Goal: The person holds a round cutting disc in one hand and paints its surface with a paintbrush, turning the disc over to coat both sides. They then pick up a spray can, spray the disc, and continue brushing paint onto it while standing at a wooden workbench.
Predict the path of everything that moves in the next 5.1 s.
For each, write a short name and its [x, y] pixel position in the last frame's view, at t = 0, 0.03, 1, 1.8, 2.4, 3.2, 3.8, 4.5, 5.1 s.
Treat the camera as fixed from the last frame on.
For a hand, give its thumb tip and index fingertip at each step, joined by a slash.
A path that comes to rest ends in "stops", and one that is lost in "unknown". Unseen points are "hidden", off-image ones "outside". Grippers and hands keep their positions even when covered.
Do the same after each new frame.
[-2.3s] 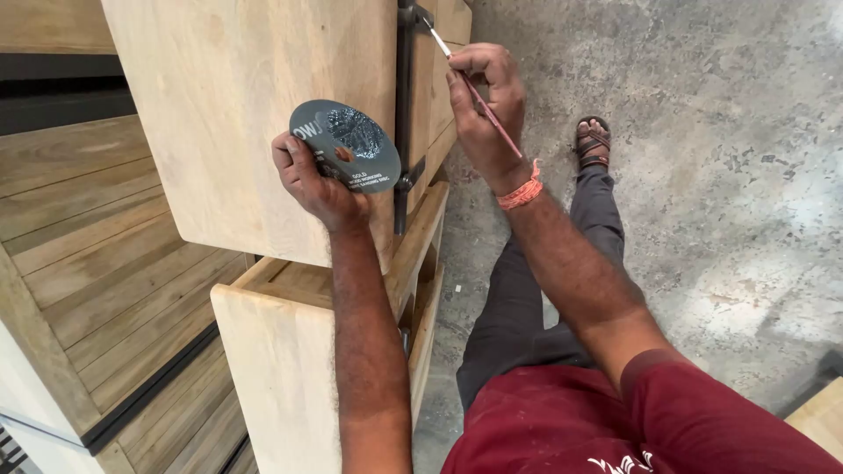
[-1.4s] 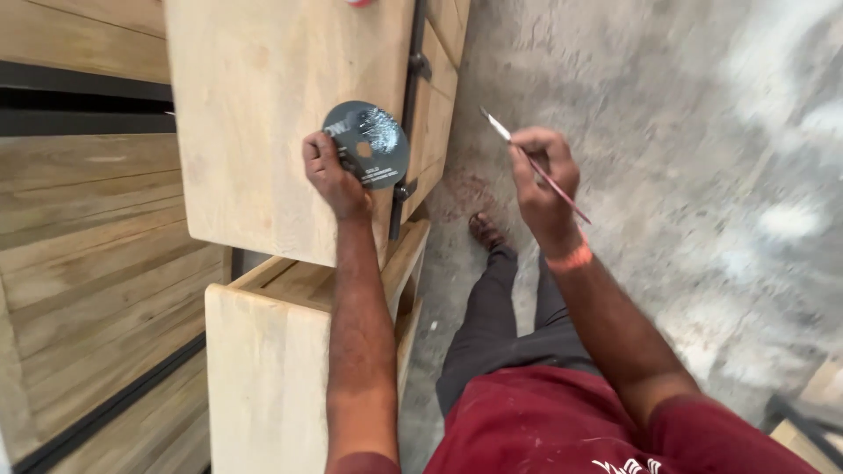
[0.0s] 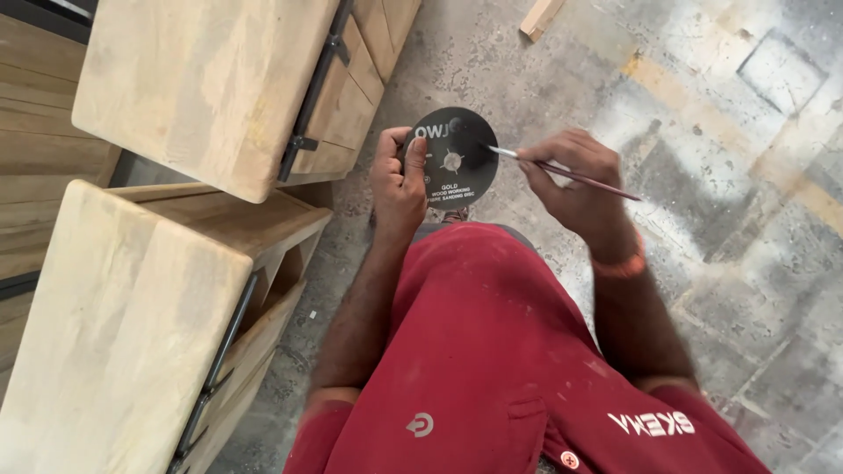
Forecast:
round sanding disc: [452, 159] [456, 160] [459, 114] [507, 176] [555, 252] [581, 291] [598, 302] [590, 297] [586, 292]
thin maroon-handled paintbrush: [560, 171] [572, 176] [621, 172] [622, 232] [677, 322] [673, 316] [755, 333] [689, 310] [734, 334]
left hand: [420, 139]/[421, 141] [422, 138]/[422, 139] [439, 106]/[437, 89] [484, 181]/[472, 179] [533, 251]/[523, 253] [561, 288]/[550, 286] [575, 296]/[559, 296] [572, 290]/[557, 293] [562, 288]/[553, 286]
right hand: [522, 160]/[526, 157] [533, 160]/[536, 157] [587, 147]/[587, 148] [574, 210]/[576, 215] [627, 288]/[638, 293] [628, 295]/[642, 304] [729, 305]/[724, 307] [634, 290]/[643, 294] [690, 306]/[689, 311]

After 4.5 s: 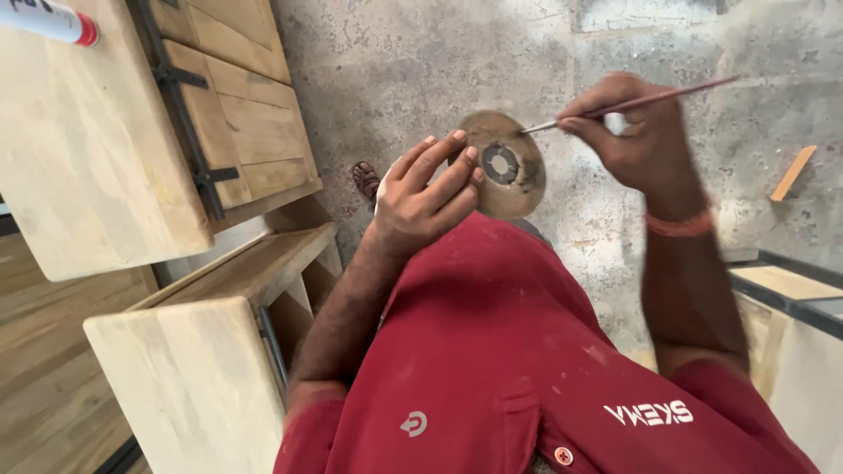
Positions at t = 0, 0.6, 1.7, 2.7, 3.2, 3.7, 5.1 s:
round sanding disc: [501, 163] [497, 160] [489, 168] [478, 178] [472, 175] [480, 178] [490, 186]
thin maroon-handled paintbrush: [626, 105] [687, 97] [582, 97] [583, 74] [628, 66] [619, 68] [587, 86]
left hand: [479, 168]/[466, 180] [472, 173]/[462, 177] [465, 178]/[456, 182] [457, 184]/[442, 197] [449, 186]/[439, 193] [456, 187]/[446, 197] [466, 194]/[454, 204]
right hand: [560, 125]/[571, 122] [624, 100]/[628, 106] [524, 119]/[531, 116] [542, 84]/[551, 95] [571, 80]/[576, 92] [562, 79]/[572, 78] [545, 96]/[547, 102]

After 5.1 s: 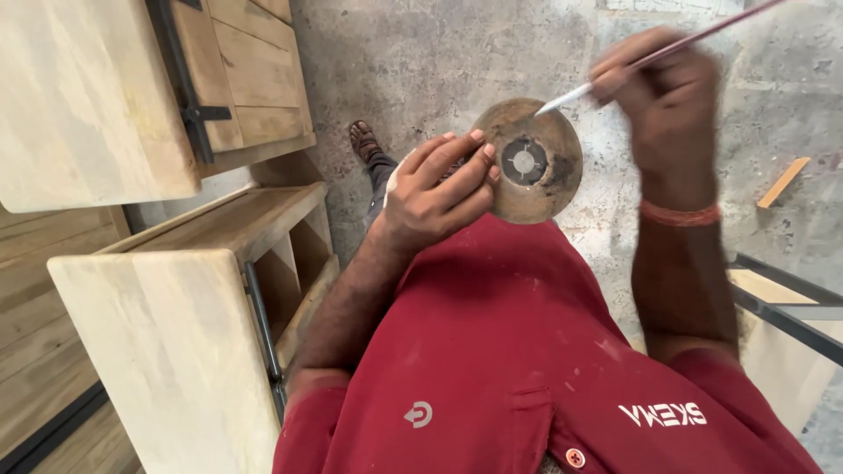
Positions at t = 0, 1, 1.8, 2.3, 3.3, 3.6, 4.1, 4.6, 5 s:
round sanding disc: [524, 161] [526, 155] [516, 130] [494, 139] [506, 150] [487, 141] [490, 137] [493, 136] [485, 138]
thin maroon-handled paintbrush: [655, 58] [631, 98] [606, 123] [631, 119] [621, 131] [679, 132] [650, 153] [660, 153] [694, 135]
left hand: [496, 167]/[482, 177] [480, 155]/[492, 156] [470, 139]/[463, 109] [448, 131]/[450, 116] [467, 135]/[462, 89] [446, 126]/[446, 88] [452, 119]/[453, 90] [454, 119]/[456, 87] [447, 117]/[450, 86]
right hand: [604, 64]/[604, 72] [589, 86]/[580, 82] [577, 91]/[581, 86] [574, 101]/[584, 102] [560, 130]/[569, 121] [614, 109]/[621, 105] [594, 124]/[597, 124] [597, 130]/[602, 134] [614, 109]/[628, 106]

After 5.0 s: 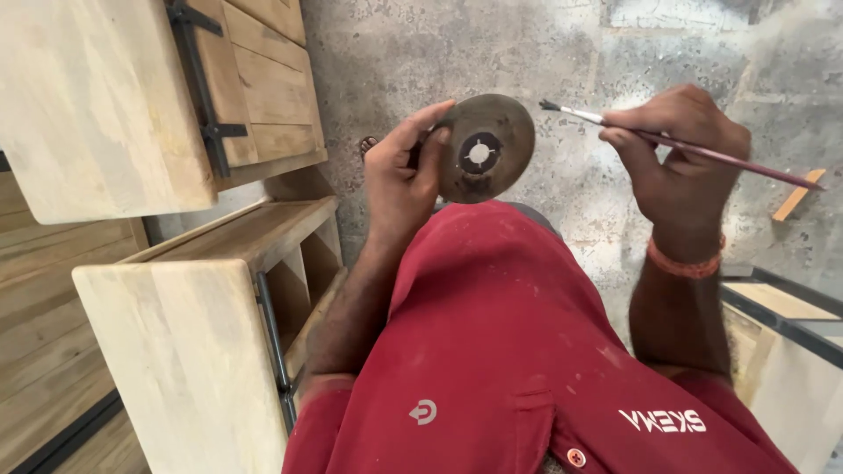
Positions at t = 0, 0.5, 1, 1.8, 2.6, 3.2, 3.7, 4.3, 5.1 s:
round sanding disc: [481, 150] [483, 161] [483, 169] [487, 172] [493, 165] [484, 167] [482, 157] [482, 160] [491, 164]
thin maroon-handled paintbrush: [678, 145] [682, 128] [680, 136] [661, 114] [596, 150] [643, 133] [551, 194] [630, 134] [588, 153]
left hand: [444, 131]/[447, 102] [448, 139]/[455, 112] [451, 141]/[459, 117] [454, 143]/[465, 119] [467, 138]/[478, 112] [454, 137]/[464, 112] [452, 131]/[460, 106] [449, 134]/[457, 108] [461, 135]/[472, 111]
right hand: [601, 122]/[614, 119] [606, 119]/[615, 113] [617, 122]/[624, 126] [596, 102]/[600, 104] [534, 150]/[540, 149] [584, 109]/[593, 116] [515, 173]/[516, 170] [577, 108]/[584, 114] [529, 147]/[539, 146]

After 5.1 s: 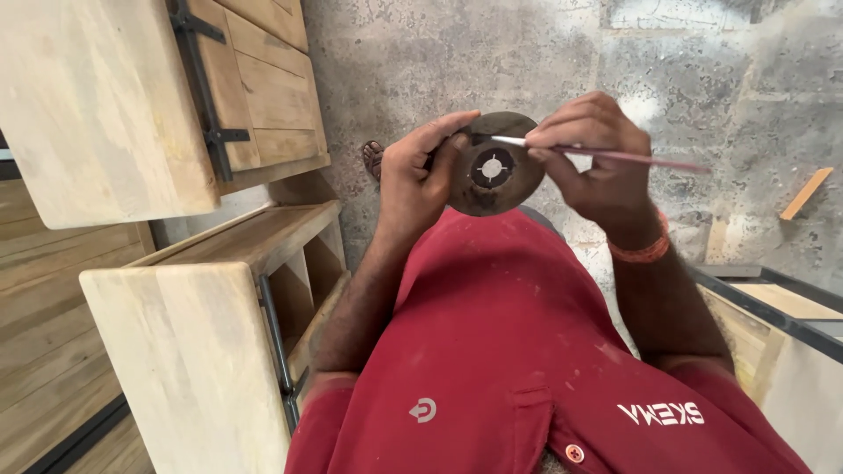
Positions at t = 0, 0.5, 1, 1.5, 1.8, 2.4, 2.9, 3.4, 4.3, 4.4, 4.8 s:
thin maroon-handled paintbrush: [589, 151] [616, 123] [625, 120] [658, 112] [642, 117] [651, 116] [648, 108] [605, 139] [537, 215] [534, 225] [546, 220]
right hand: [529, 147]/[539, 145] [544, 121]/[556, 124] [558, 118]/[569, 121] [591, 117]/[598, 121] [574, 121]/[587, 116] [585, 118]/[588, 125] [574, 113]/[580, 117] [528, 146]/[540, 144] [495, 190]/[501, 189] [483, 224]/[493, 221] [495, 198]/[496, 207]

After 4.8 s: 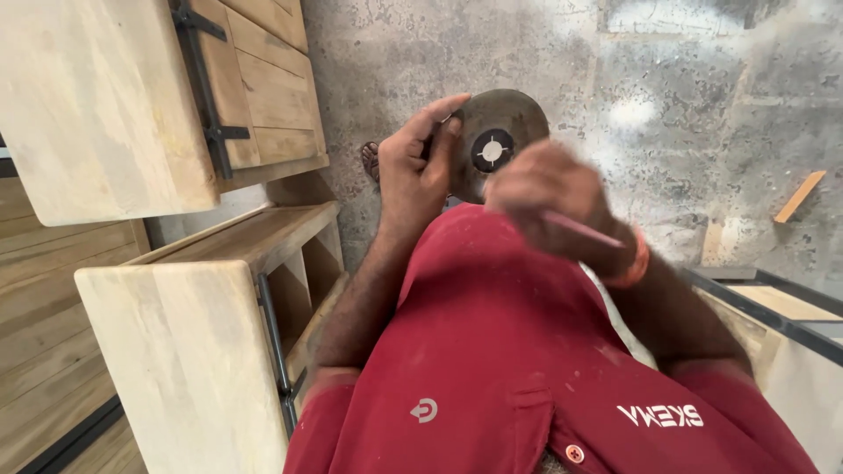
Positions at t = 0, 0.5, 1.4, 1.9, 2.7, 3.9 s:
thin maroon-handled paintbrush: [547, 216] [543, 220] [554, 195] [544, 198] [574, 148] [589, 146]
right hand: [495, 194]/[496, 203] [491, 213]/[494, 216] [512, 168]/[505, 173] [492, 182]/[493, 187] [520, 132]/[523, 138] [545, 120]/[548, 130]

